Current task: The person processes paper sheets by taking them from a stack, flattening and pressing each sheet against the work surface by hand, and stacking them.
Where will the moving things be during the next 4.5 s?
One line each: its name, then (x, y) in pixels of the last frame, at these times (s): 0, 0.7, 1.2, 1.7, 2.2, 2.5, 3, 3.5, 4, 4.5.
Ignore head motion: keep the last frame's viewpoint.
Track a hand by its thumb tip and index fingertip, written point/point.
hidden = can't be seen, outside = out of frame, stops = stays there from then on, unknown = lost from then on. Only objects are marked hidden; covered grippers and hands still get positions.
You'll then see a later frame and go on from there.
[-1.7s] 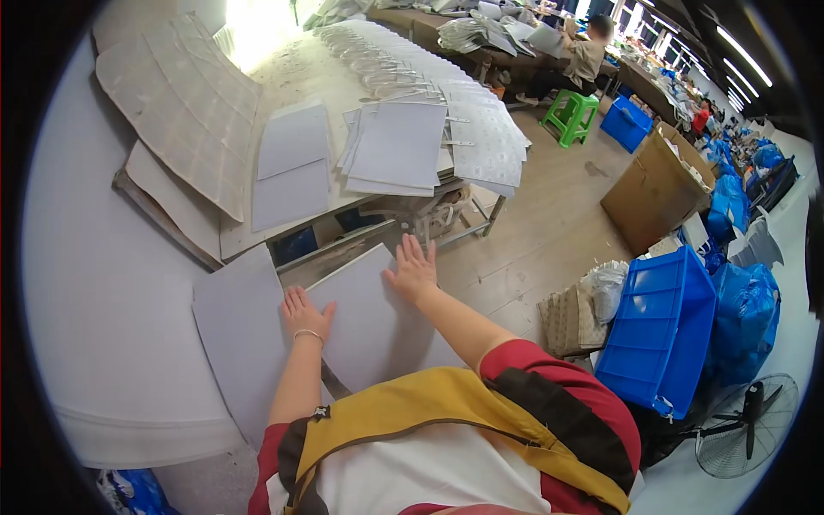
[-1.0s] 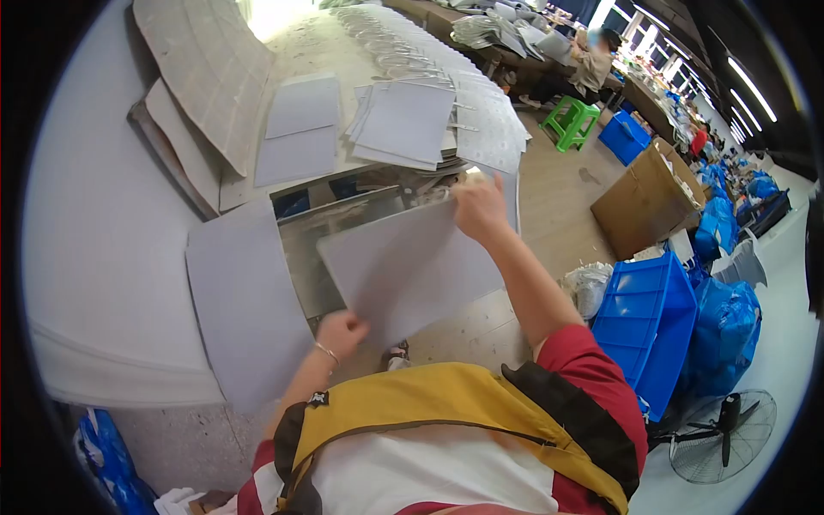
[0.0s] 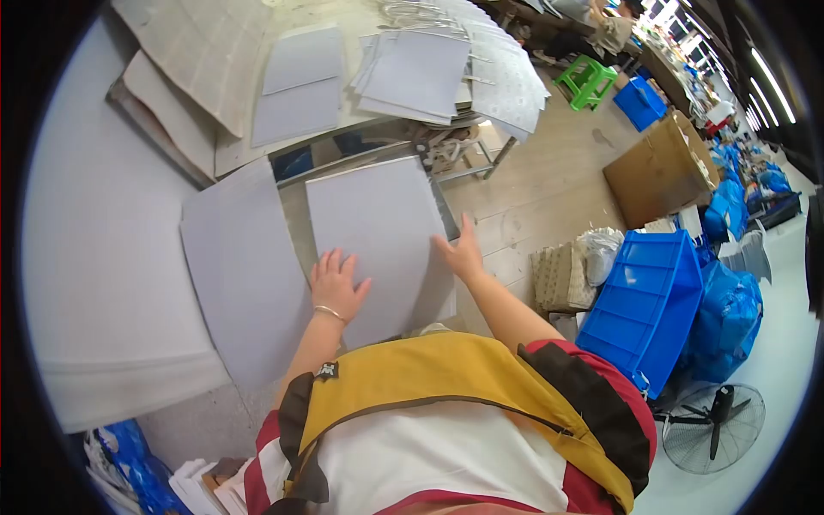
white paper sheet: (381, 251) (426, 69) (418, 68) stops
white paper sheet: (247, 268) (247, 268) (241, 262) (164, 331) (218, 243) (339, 240) (375, 243) (363, 246) stops
left hand: (365, 282)/(350, 255) (299, 283)/(267, 277) (292, 284)/(282, 288) (167, 389)/(170, 390) (283, 248)/(284, 248) (390, 250)/(372, 222) (334, 216)/(311, 196) (327, 212)/(302, 196) (330, 208)/(305, 188) (330, 209)/(304, 188)
right hand: (435, 237)/(457, 217) (467, 86)/(469, 88) (318, 173)/(309, 167) (282, 275)/(266, 243) (306, 260)/(300, 229) (453, 212)/(459, 197) (370, 207)/(374, 178) (358, 199)/(367, 168) unknown

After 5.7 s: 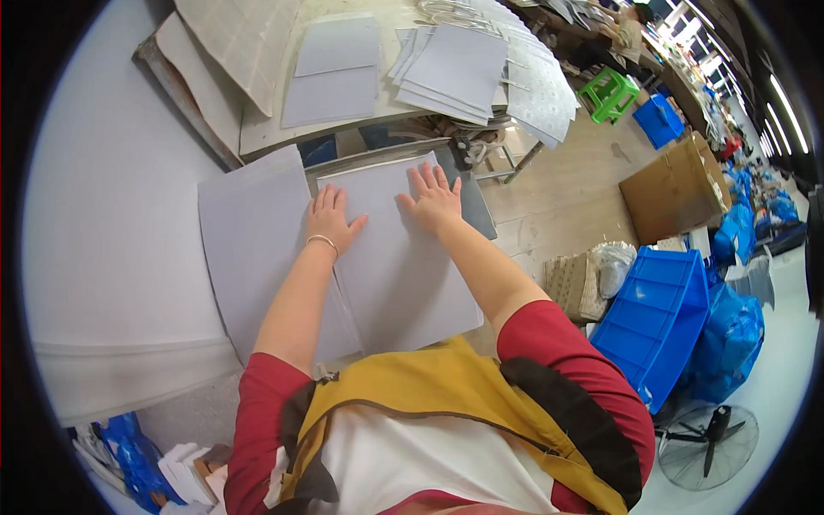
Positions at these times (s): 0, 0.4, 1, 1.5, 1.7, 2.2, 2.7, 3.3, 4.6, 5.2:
white paper sheet: (399, 257) (402, 250) (404, 249) (403, 248) (405, 248) (420, 246) (442, 242) (405, 247) stops
left hand: (361, 217)/(339, 189) (363, 200)/(338, 173) (364, 201)/(336, 174) (363, 203)/(330, 176) (358, 205)/(322, 180) (359, 198)/(332, 173) (402, 353)/(404, 358) (368, 217)/(349, 187) (349, 178)/(328, 162) (361, 220)/(340, 185)

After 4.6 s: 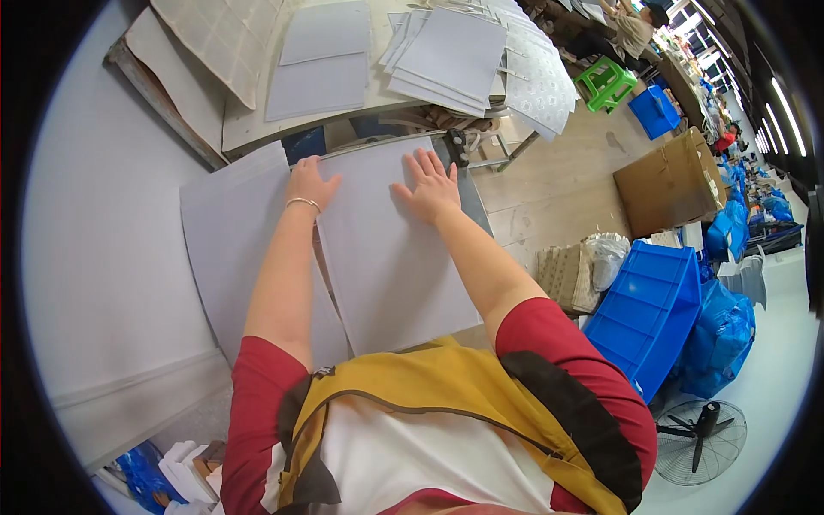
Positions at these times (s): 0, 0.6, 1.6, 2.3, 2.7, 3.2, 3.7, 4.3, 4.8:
white paper sheet: (393, 247) (391, 249) (394, 258) (393, 258) (397, 251) (398, 256) (386, 243) (466, 85) (459, 56)
left hand: (338, 175)/(316, 158) (352, 221)/(328, 184) (334, 214)/(325, 193) (346, 221)/(328, 186) (343, 223)/(307, 196) (352, 224)/(320, 194) (338, 231)/(304, 204) (313, 238)/(280, 215) (300, 255)/(270, 239)

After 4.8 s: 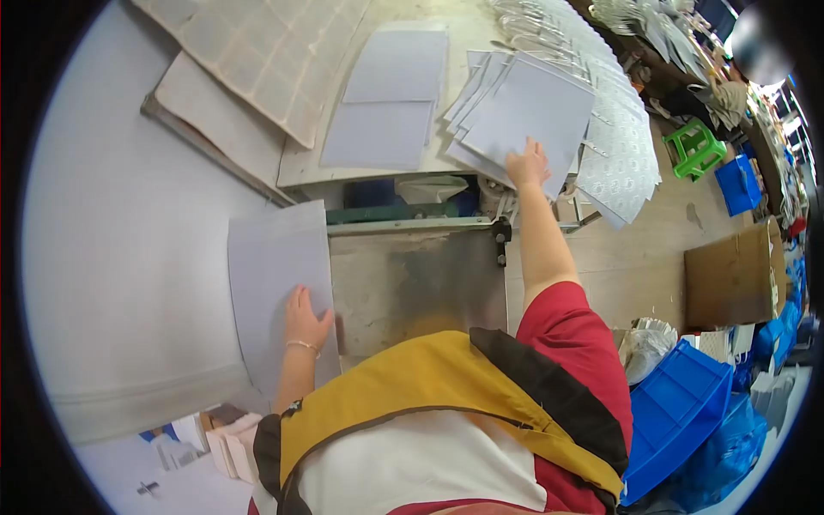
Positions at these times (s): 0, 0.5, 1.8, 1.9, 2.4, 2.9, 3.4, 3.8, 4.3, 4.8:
white paper sheet: (281, 296) (281, 303) (146, 376) (135, 383) (402, 335) (427, 323) (407, 328) stops
right hand: (511, 155)/(530, 139) (374, 288)/(364, 269) unknown

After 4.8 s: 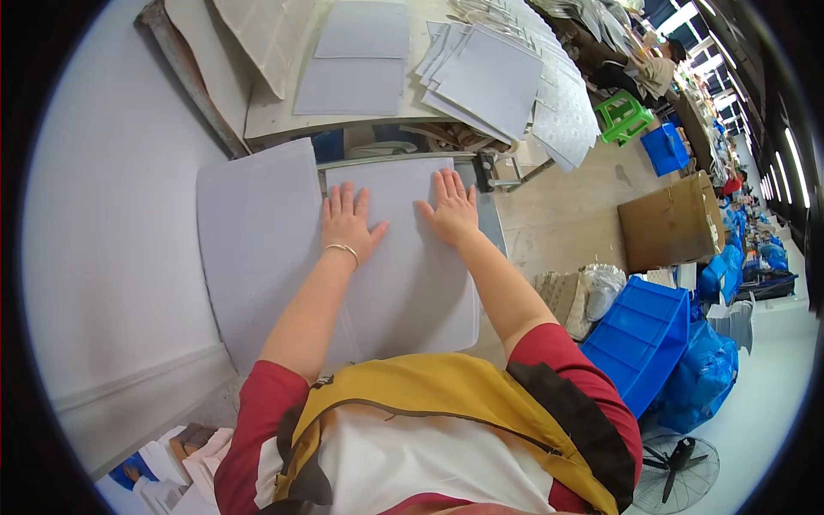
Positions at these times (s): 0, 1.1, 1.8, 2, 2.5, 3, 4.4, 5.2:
white paper sheet: (403, 261) (405, 263) (399, 266) (400, 265) (402, 267) (402, 265) (420, 274) (423, 250)
right hand: (419, 203)/(441, 172) (416, 192)/(444, 164) (421, 193)/(442, 173) (421, 195)/(441, 174) (421, 198)/(442, 174) (420, 197)/(442, 173) (461, 260)/(485, 229) (384, 230)/(395, 195)

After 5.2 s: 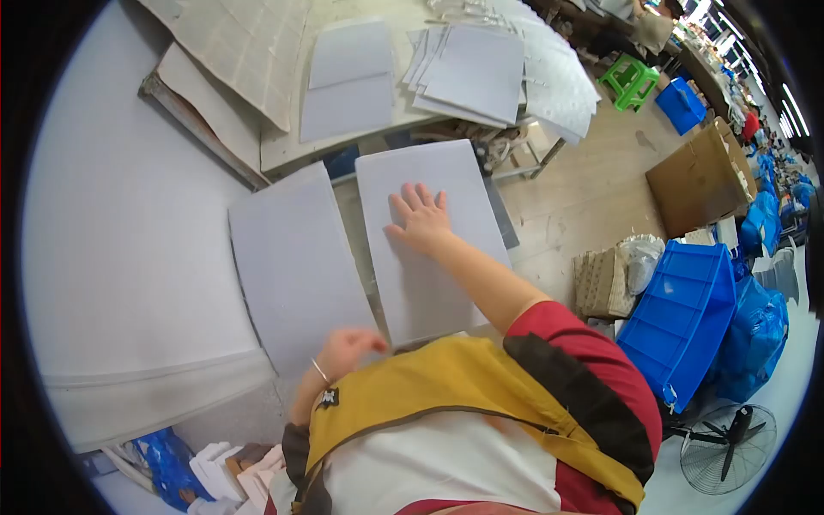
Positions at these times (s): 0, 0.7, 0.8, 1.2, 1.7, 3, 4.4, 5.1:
white paper sheet: (431, 241) (422, 251) (420, 250) (425, 248) (424, 250) (421, 257) (428, 258) (425, 249)
left hand: (375, 336)/(381, 337) (393, 227)/(375, 196) (394, 226)/(375, 196) (398, 225)/(375, 197) (389, 217)/(360, 187) (375, 217)/(355, 191) (371, 218)/(351, 189) (376, 223)/(355, 191)
right hand: (391, 228)/(398, 195) (414, 200)/(425, 171) unknown

